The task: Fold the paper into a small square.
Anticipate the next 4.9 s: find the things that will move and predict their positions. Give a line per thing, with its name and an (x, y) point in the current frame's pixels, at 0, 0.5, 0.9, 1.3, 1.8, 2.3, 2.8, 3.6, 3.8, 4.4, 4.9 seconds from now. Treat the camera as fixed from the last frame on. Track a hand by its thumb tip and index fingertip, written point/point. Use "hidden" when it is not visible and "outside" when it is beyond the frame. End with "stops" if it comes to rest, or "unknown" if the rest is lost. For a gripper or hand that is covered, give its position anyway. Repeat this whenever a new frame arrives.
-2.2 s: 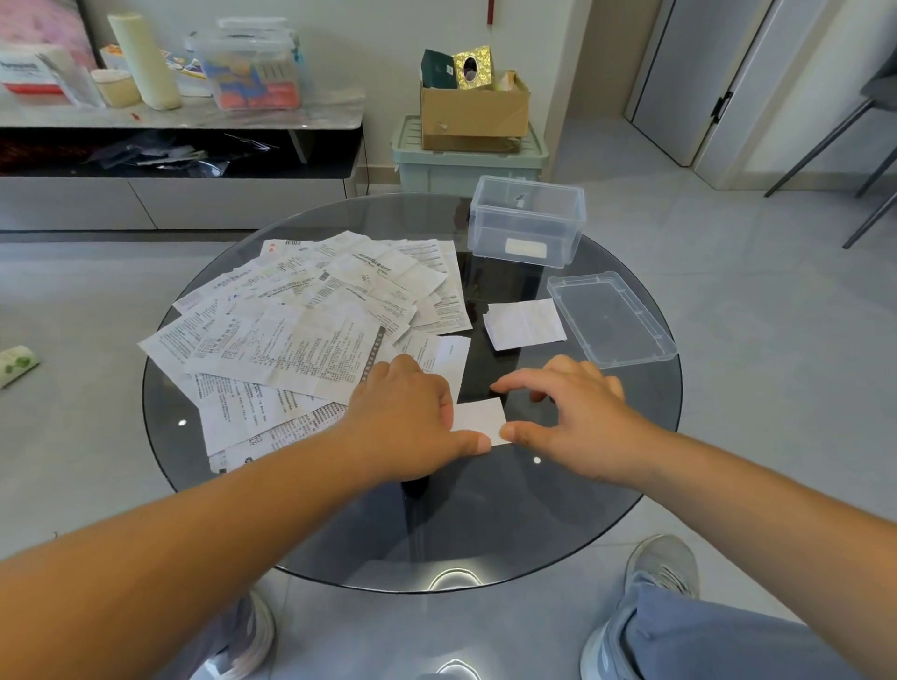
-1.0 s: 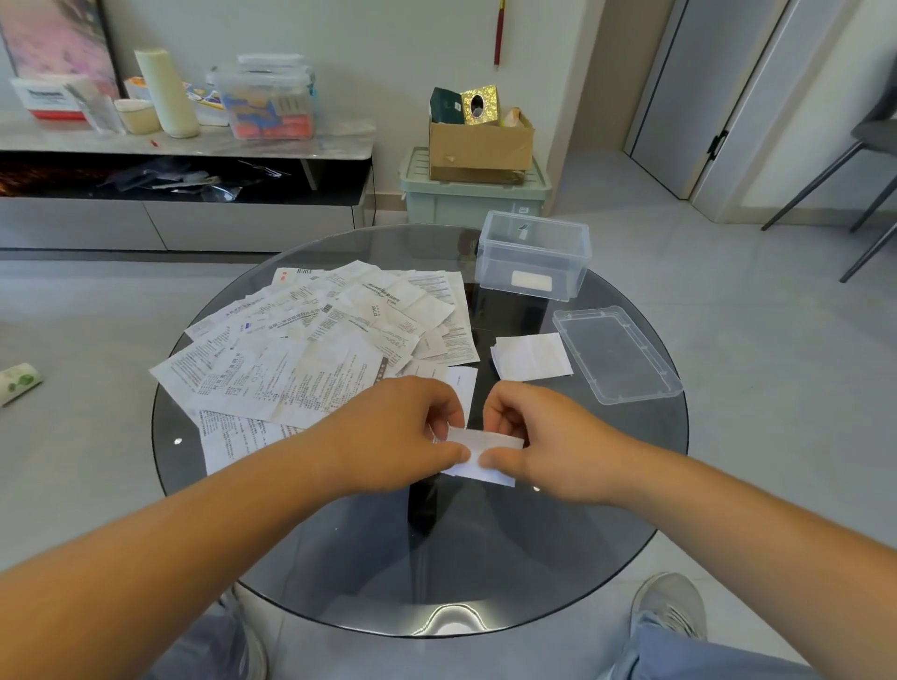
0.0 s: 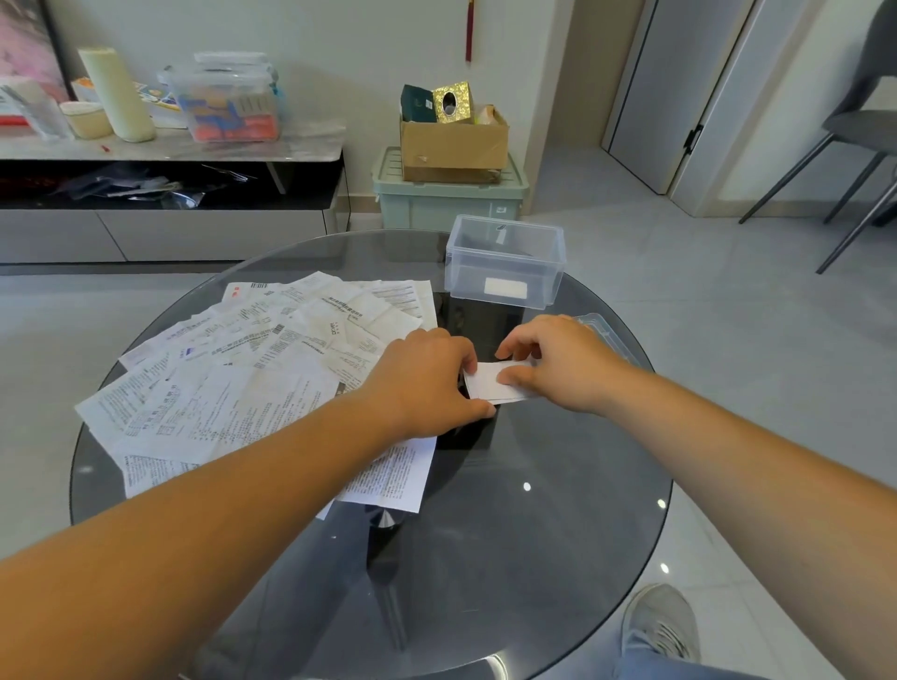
printed leaflet with dark edge stripe: (245, 409) (245, 409) (245, 409) (245, 409) (245, 409) (245, 409) (259, 422) (402, 543) (438, 565) (448, 577) (447, 512)
left hand: (497, 403)/(475, 369) (493, 396)/(471, 361) (490, 391)/(464, 355) (455, 381)/(439, 358) (482, 423)/(485, 387) (472, 404)/(473, 361) (282, 462)/(281, 399) (405, 592)/(440, 521) (427, 627)/(438, 536) outside/(443, 598) (419, 476)/(393, 525)
right hand: (497, 375)/(495, 357) (502, 352)/(497, 345) (504, 347)/(500, 339) (498, 362)/(502, 356) (498, 380)/(476, 369) (514, 355)/(491, 339) (334, 467)/(327, 431) (409, 587)/(411, 528) (460, 674)/(473, 606) outside/(463, 585) (473, 521)/(489, 499)

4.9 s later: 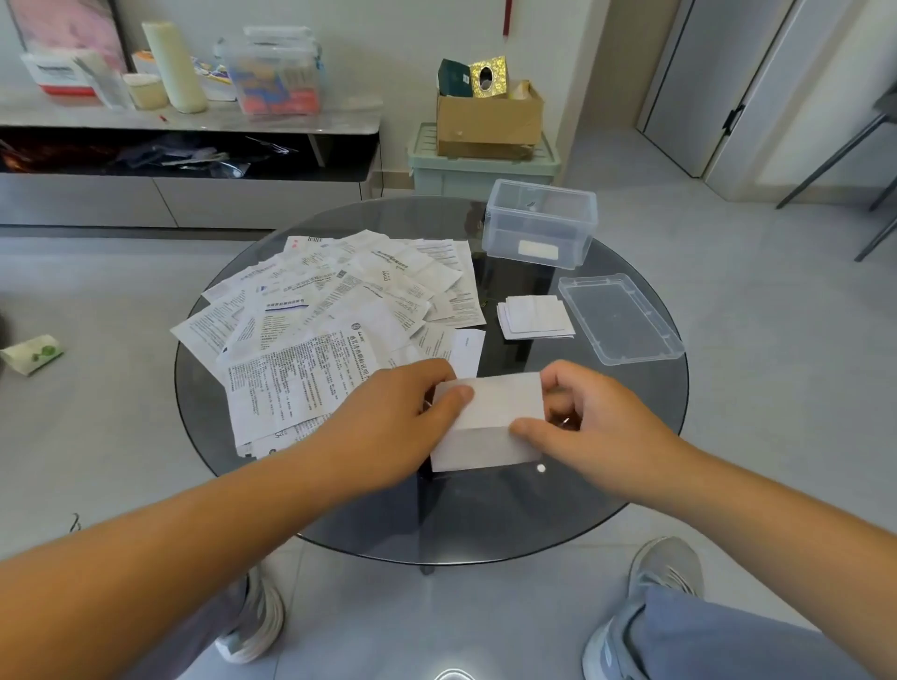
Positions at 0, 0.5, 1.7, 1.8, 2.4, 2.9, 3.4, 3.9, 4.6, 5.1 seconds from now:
printed leaflet with dark edge stripe: (486, 421) (482, 428) (486, 434) (486, 434) (497, 404) (501, 357) (512, 425) stops
left hand: (467, 382)/(444, 420) (475, 415)/(454, 362) (493, 422)/(482, 378) (494, 423)/(478, 382) (490, 365)/(475, 367) (487, 349)/(479, 353) (510, 451)/(494, 462) (514, 412)/(491, 401) (471, 459)/(495, 426) (492, 492)/(506, 433)
right hand: (510, 423)/(524, 407) (492, 417)/(504, 392) (498, 457)/(492, 428) (499, 456)/(493, 427) (516, 401)/(529, 367) (514, 374)/(520, 339) (554, 440)/(545, 445) (537, 413)/(549, 429) (528, 418)/(548, 417) (518, 421)/(542, 383)

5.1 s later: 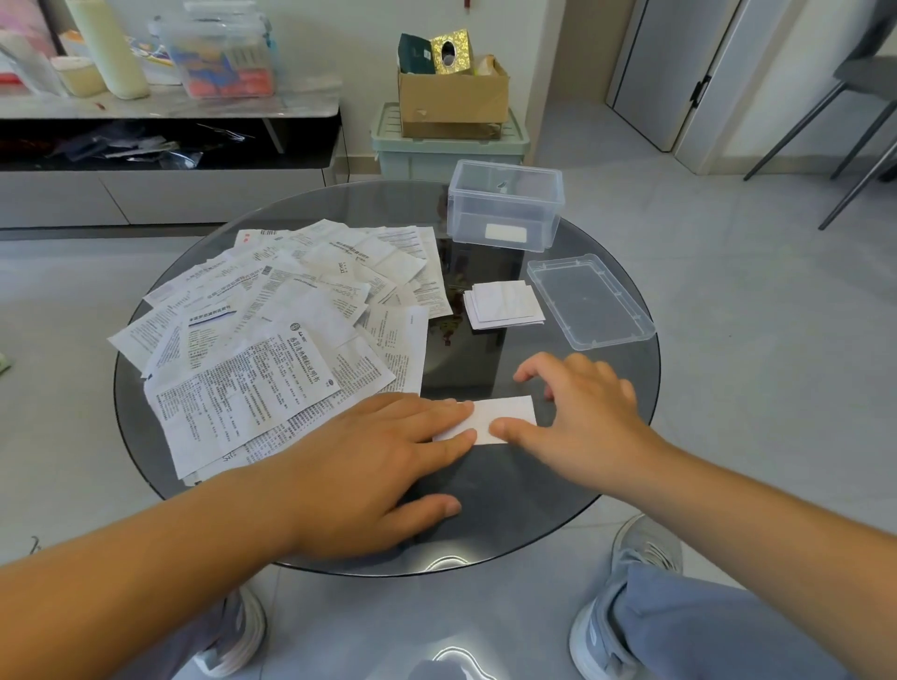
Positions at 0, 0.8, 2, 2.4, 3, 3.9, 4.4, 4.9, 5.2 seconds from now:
printed leaflet with dark edge stripe: (484, 421) (481, 423) (482, 413) (479, 382) (484, 383) (477, 380) (480, 384) stops
left hand: (459, 495)/(475, 429) (422, 477)/(430, 459) (488, 390)/(482, 396) (469, 382)/(467, 376) (456, 375)/(479, 377) (463, 388)/(448, 385) (458, 403)/(458, 403) (456, 455)/(475, 406) (451, 457)/(469, 409)
right hand: (486, 415)/(511, 374) (510, 421)/(513, 371) (500, 403)/(499, 377) (491, 370)/(501, 353) (485, 408)/(484, 394) (472, 386)/(473, 375) (463, 385)/(479, 345) (476, 387)/(474, 364) (492, 385)/(484, 350)

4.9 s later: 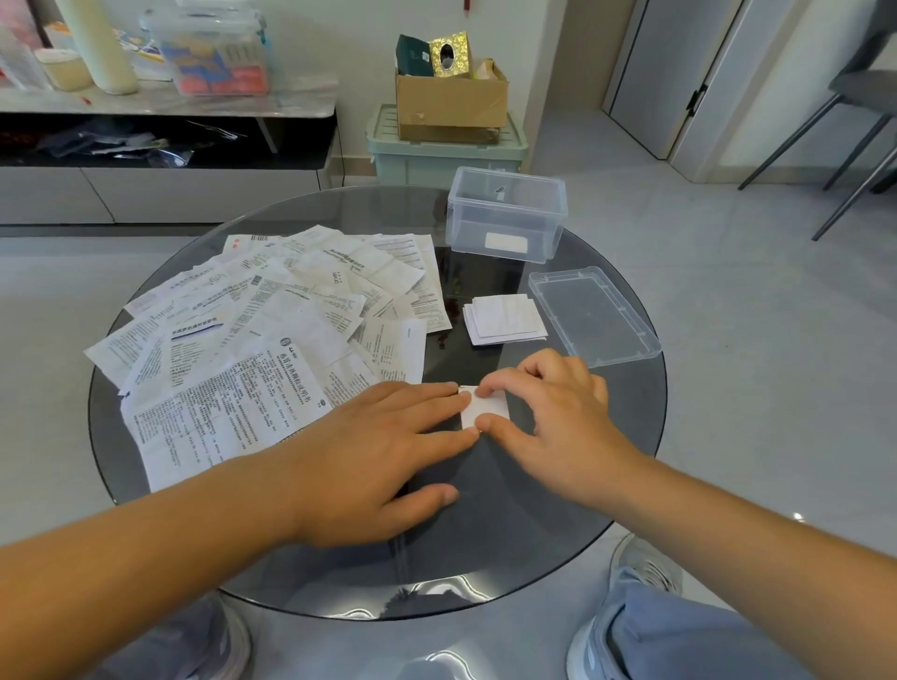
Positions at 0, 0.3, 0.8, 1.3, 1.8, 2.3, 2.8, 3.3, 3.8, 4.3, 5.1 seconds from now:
printed leaflet with dark edge stripe: (484, 407) (481, 409) (482, 408) (478, 399) (476, 394) (499, 308) (494, 302) (497, 323) (501, 320) (499, 317) (503, 311)
left hand: (454, 485)/(475, 430) (449, 486)/(468, 432) (457, 469)/(474, 433) (459, 457)/(470, 415) (485, 403)/(473, 333) (480, 306)/(467, 290) (478, 287)/(481, 270) (504, 334)/(497, 310) (506, 336)/(502, 290) (508, 333)/(498, 282) (442, 310)/(425, 288)
right hand: (476, 409)/(474, 384) (492, 407)/(484, 368) (498, 401)/(488, 359) (495, 396)/(488, 357) (471, 389)/(483, 372) (501, 309)/(511, 308) (510, 295)/(510, 278) (512, 320)/(508, 308) (513, 305)/(503, 311) (502, 303)/(498, 304) (508, 268)/(504, 265)

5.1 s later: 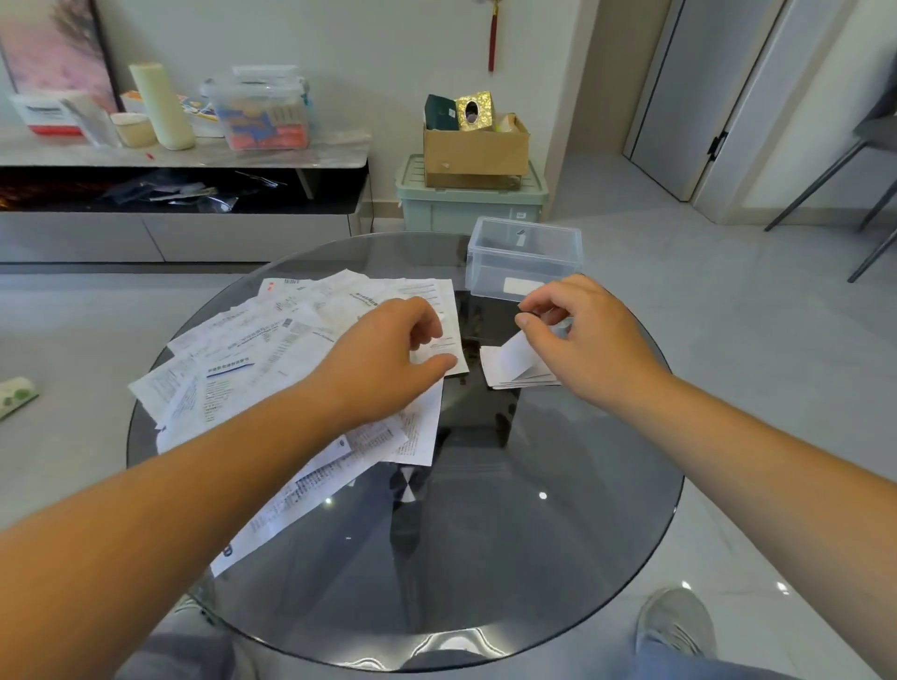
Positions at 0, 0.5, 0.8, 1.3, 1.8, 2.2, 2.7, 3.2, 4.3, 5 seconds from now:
printed leaflet with round logo: (259, 421) (259, 421) (252, 461) (275, 466) (276, 462) (292, 481) (496, 532) (500, 530) (489, 479) (487, 480)
left hand: (458, 356)/(442, 334) (325, 451)/(313, 394) (331, 471)/(320, 385) (341, 492)/(351, 396) (358, 451)/(336, 428) (352, 417)/(333, 378) (409, 488)/(414, 433) (480, 643)/(491, 501) (479, 494)/(483, 471) (456, 504)/(466, 512)
right hand: (522, 317)/(519, 313) (369, 449)/(371, 447) (382, 464)/(386, 467) (359, 493)/(344, 455) (353, 407)/(347, 417) (370, 394)/(378, 423) (495, 459)/(496, 454) (504, 503)/(502, 494) (499, 472)/(507, 448) (505, 474)/(497, 455)

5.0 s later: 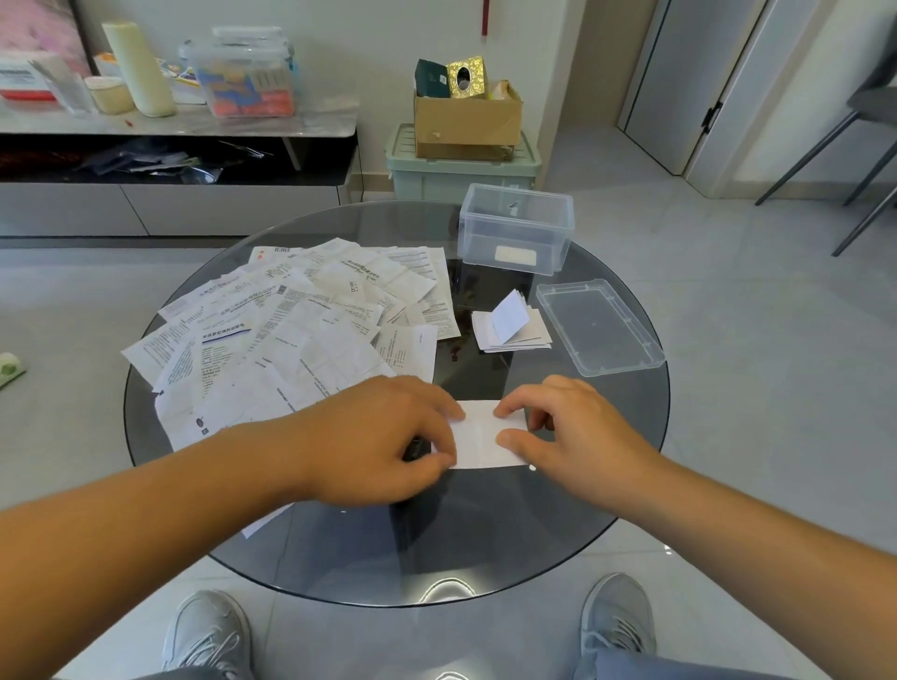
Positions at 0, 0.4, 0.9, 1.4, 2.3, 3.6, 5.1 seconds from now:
printed leaflet with round logo: (481, 433) (481, 435) (483, 418) (491, 412) (490, 421) (497, 419) (506, 463)
left hand: (451, 455)/(461, 464) (492, 433)/(491, 383) (491, 412)/(479, 401) (481, 400)/(458, 420) (495, 445)/(481, 417) (496, 440)/(484, 412) (497, 463)/(492, 413)
right hand: (498, 429)/(490, 412) (497, 430)/(488, 408) (511, 416)/(511, 376) (502, 398)/(499, 402) (484, 428)/(480, 386) (523, 401)/(489, 371) (511, 461)/(523, 436)

